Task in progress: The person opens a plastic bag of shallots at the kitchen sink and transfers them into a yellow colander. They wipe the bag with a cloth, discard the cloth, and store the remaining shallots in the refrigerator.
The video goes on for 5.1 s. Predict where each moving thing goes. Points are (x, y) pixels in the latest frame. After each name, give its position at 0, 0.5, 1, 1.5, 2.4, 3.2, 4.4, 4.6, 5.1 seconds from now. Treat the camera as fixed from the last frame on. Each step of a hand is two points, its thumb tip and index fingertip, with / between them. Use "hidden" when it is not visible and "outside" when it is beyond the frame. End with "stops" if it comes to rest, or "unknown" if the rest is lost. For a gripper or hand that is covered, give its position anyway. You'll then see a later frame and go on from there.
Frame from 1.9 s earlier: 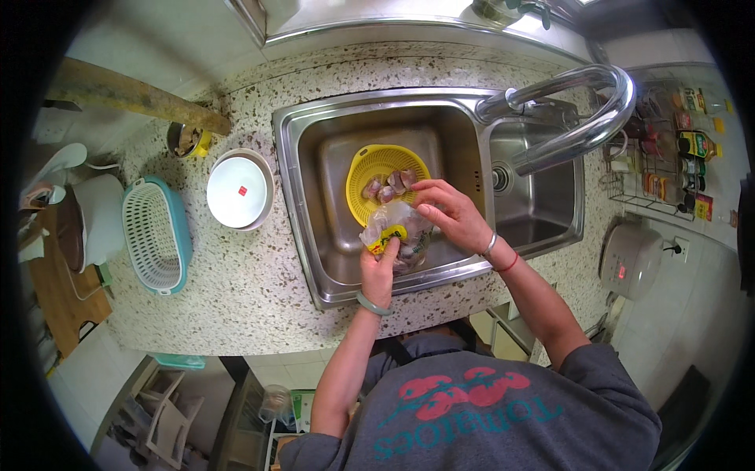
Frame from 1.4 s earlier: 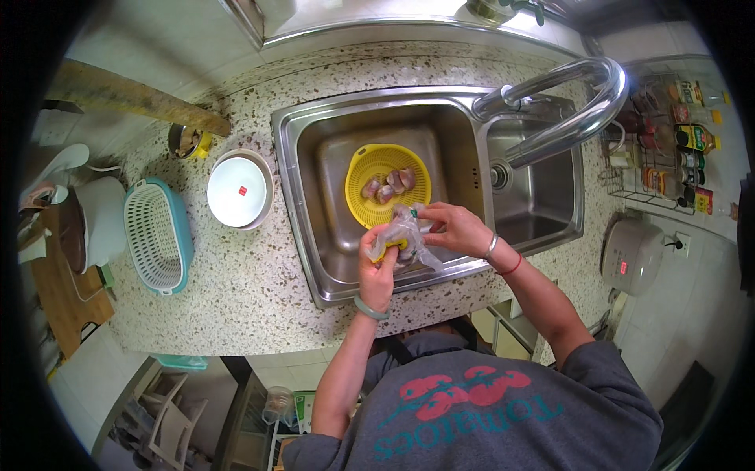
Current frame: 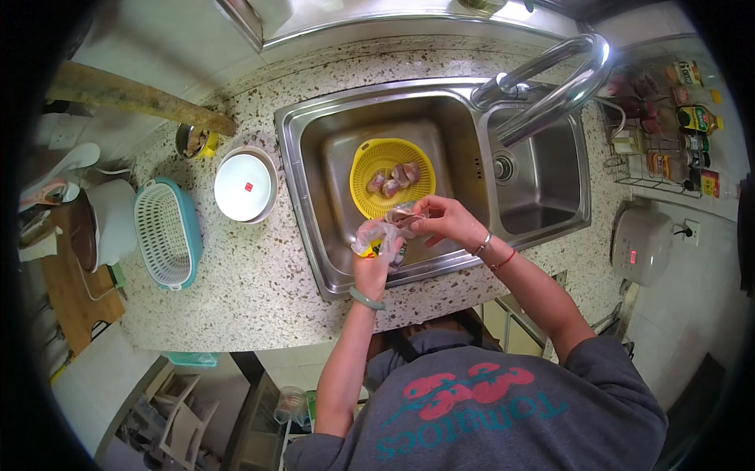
clear plastic bag with green label: (380, 239) (385, 237) (400, 244) (397, 242) (394, 244) (440, 258) (406, 265) (401, 261) (395, 254)
pinkish shallot: (403, 219) (415, 183) (394, 188) (394, 188) (394, 188) hidden hidden hidden hidden
pinkish shallot: hidden hidden hidden hidden (418, 202) (401, 196) stops
left hand: (401, 241)/(383, 219) (400, 249)/(388, 231) (406, 256)/(390, 230) (402, 254)/(392, 225) (387, 269)/(387, 254) (417, 300)/(411, 266) (411, 260)/(418, 259) (400, 266)/(404, 259) (408, 263)/(408, 250)
right hand: (416, 225)/(417, 217) (426, 186)/(422, 188) (436, 235)/(433, 229) (417, 239)/(414, 223) (434, 200)/(432, 197) (453, 240)/(453, 235) (419, 260)/(410, 273) (417, 257)/(410, 266) (412, 259)/(402, 271)

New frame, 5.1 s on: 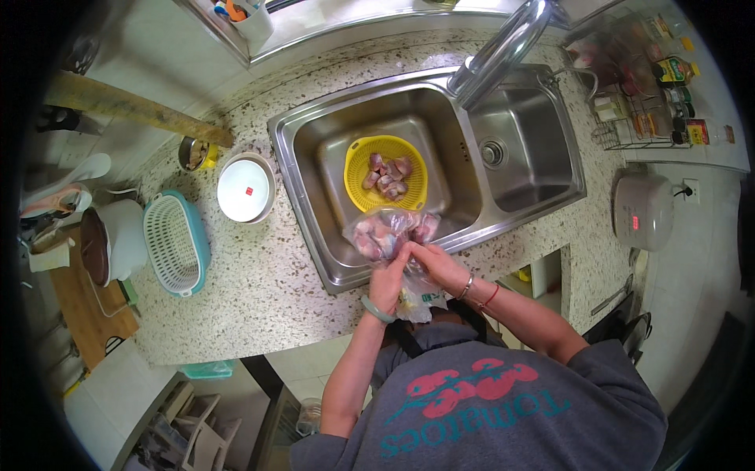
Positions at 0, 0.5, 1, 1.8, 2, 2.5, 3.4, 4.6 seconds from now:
clear plastic bag with green label: (393, 241) (384, 236) (389, 231) (342, 247) (317, 239) (345, 241) (359, 223) (426, 202)
yellow colander: (386, 177) (386, 177) (386, 177) (386, 177) (386, 177) (385, 177) (467, 163) (494, 163)
left hand: (406, 247)/(405, 236) (407, 250)/(406, 243) (402, 260)/(407, 248) (354, 232)/(365, 217) (335, 229)/(348, 213) (370, 227)/(356, 215) (377, 201)/(373, 196) (452, 190)/(450, 191)
right hand: (409, 245)/(402, 259) (383, 273)/(399, 254) (396, 243)/(403, 245) (390, 273)/(394, 271) (419, 228)/(417, 231) (414, 191)/(420, 190) (505, 193)/(506, 183) (526, 202)/(528, 187)

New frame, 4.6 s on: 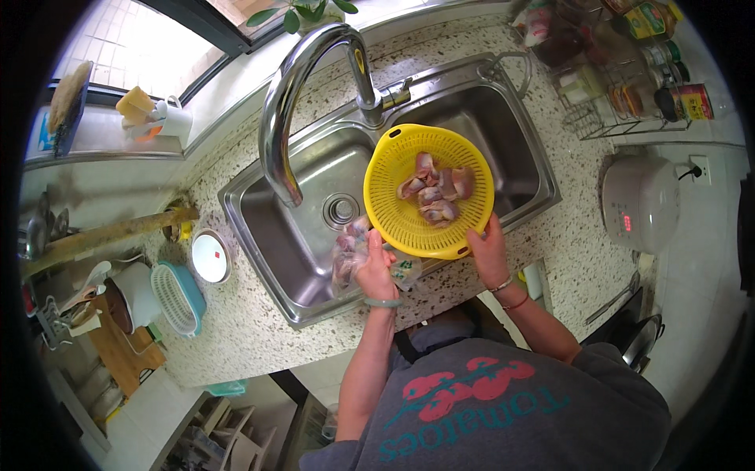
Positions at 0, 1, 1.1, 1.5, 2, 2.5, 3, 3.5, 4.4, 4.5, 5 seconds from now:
clear plastic bag with green label: (352, 250) (356, 251) (352, 251) (349, 257) (344, 260) (321, 255) (289, 256) (314, 230) (269, 261) (271, 266) (280, 270)
yellow colander: (428, 191) (466, 156) (465, 157) stops
left hand: (375, 235)/(379, 233) (373, 255)/(383, 246) (367, 255)/(378, 247) (364, 258)/(376, 258) (361, 266)/(365, 256) (317, 239)/(340, 233) (303, 244)/(317, 245) (350, 292)/(332, 271) (271, 270)/(298, 256) (270, 275)/(308, 256) (298, 277)/(301, 259)
right hand: (470, 229)/(474, 210) (492, 177)/(492, 170) (489, 175)/(488, 168) (483, 181)/(481, 179) (450, 189)/(447, 193) (331, 275)/(333, 274) (339, 258)/(341, 257) (323, 235)/(311, 250) (295, 301)/(307, 306) (301, 303)/(309, 308) (345, 301)/(344, 296)

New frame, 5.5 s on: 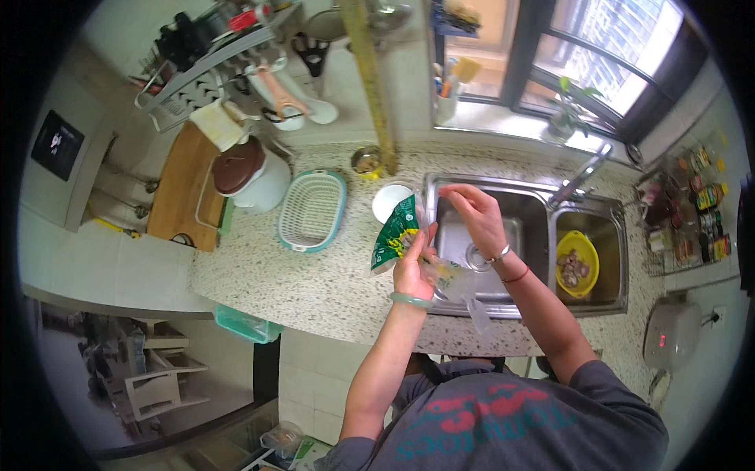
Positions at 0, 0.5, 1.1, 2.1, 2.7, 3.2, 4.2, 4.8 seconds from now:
clear plastic bag with green label: (401, 235) (292, 222) (303, 239) (538, 250) (536, 234) (517, 236) (466, 247) (475, 233)
pale yellow cloth: (219, 124) (214, 126) (233, 138) (588, 246) (583, 203) (560, 216) hidden (404, 271)
left hand: (419, 231)/(423, 224) (305, 214)/(314, 210) (316, 241)/(323, 233) (550, 260)/(548, 256) (548, 241)/(546, 240) (526, 242)/(526, 241) (471, 255)/(477, 253) (477, 239)/(487, 238)
right hand: (452, 195)/(444, 191) (227, 140)/(242, 122) (277, 136)/(275, 137) (584, 247)/(587, 241) (570, 211)/(583, 207) (539, 230)/(544, 218) (448, 326)/(457, 311) (422, 324)/(420, 315)

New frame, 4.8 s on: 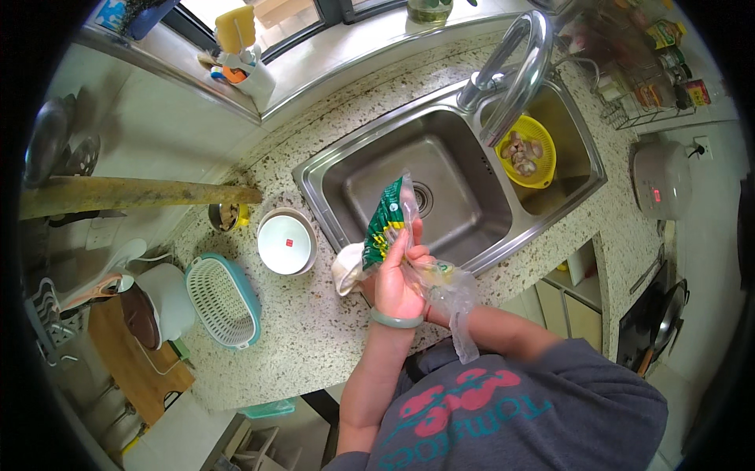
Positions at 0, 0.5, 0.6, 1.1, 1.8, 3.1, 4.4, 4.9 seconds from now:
clear plastic bag with green label: (390, 224) (373, 198) (367, 204) (376, 232) (383, 232) (426, 263) (442, 339) (448, 286)
pale yellow cloth: (348, 268) (405, 159) (430, 116) (375, 107) (438, 117) (476, 218) (408, 263) (431, 266)
left hand: (398, 232)/(409, 219) (379, 213)/(392, 201) (373, 214)/(383, 203) (384, 237)/(391, 228) (390, 238)/(399, 230) (456, 276)/(460, 283) (429, 264)/(432, 277) (458, 299)/(449, 322)
right hand: (401, 306)/(393, 297) (411, 178)/(403, 167) (433, 131)/(427, 119) (375, 127)/(373, 116) (439, 129)/(433, 115) (401, 260)/(410, 260) (439, 316)/(409, 283) (421, 260)/(393, 263)

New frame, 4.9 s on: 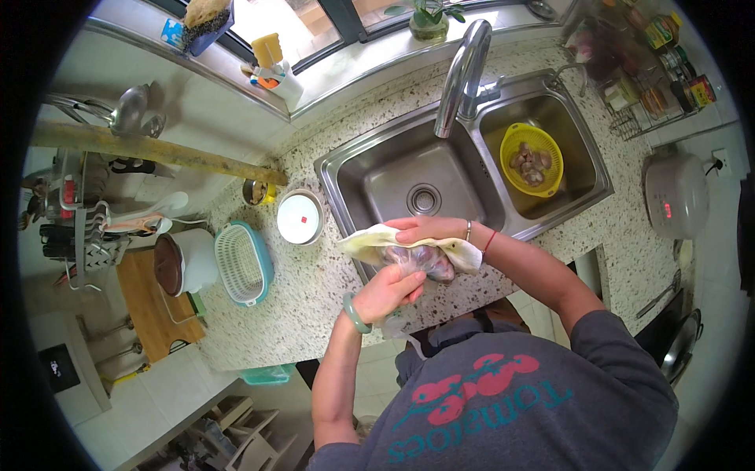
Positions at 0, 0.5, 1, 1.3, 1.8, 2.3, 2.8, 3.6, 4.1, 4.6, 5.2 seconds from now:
clear plastic bag with green label: (419, 261) (414, 243) (375, 228) (388, 232) (382, 224) (386, 219) (389, 218) (397, 230) (415, 237) (407, 226) (370, 238)
pale yellow cloth: (407, 243) (420, 220) (438, 202) (428, 191) (429, 185) (431, 182) (430, 182) (427, 238) (454, 258) (436, 236) (454, 233)
left hand: (426, 274)/(416, 294) (419, 266)/(418, 284) (389, 244)/(408, 249) (424, 244)/(430, 243) (432, 237)/(427, 232) (438, 240)/(433, 231) (439, 240)/(434, 237) (407, 250)/(404, 279) (414, 254)/(416, 282) (420, 247)/(424, 272) (384, 249)/(392, 261)
right hand: (395, 233)/(378, 238) (399, 195)/(390, 213) (453, 167)/(420, 171) (457, 166)/(423, 164) (459, 169)/(426, 162) (455, 173)/(421, 170) (455, 173)/(425, 169) (417, 200)/(395, 210) (433, 192)/(413, 208) (439, 199)/(408, 208) (481, 193)/(441, 199)

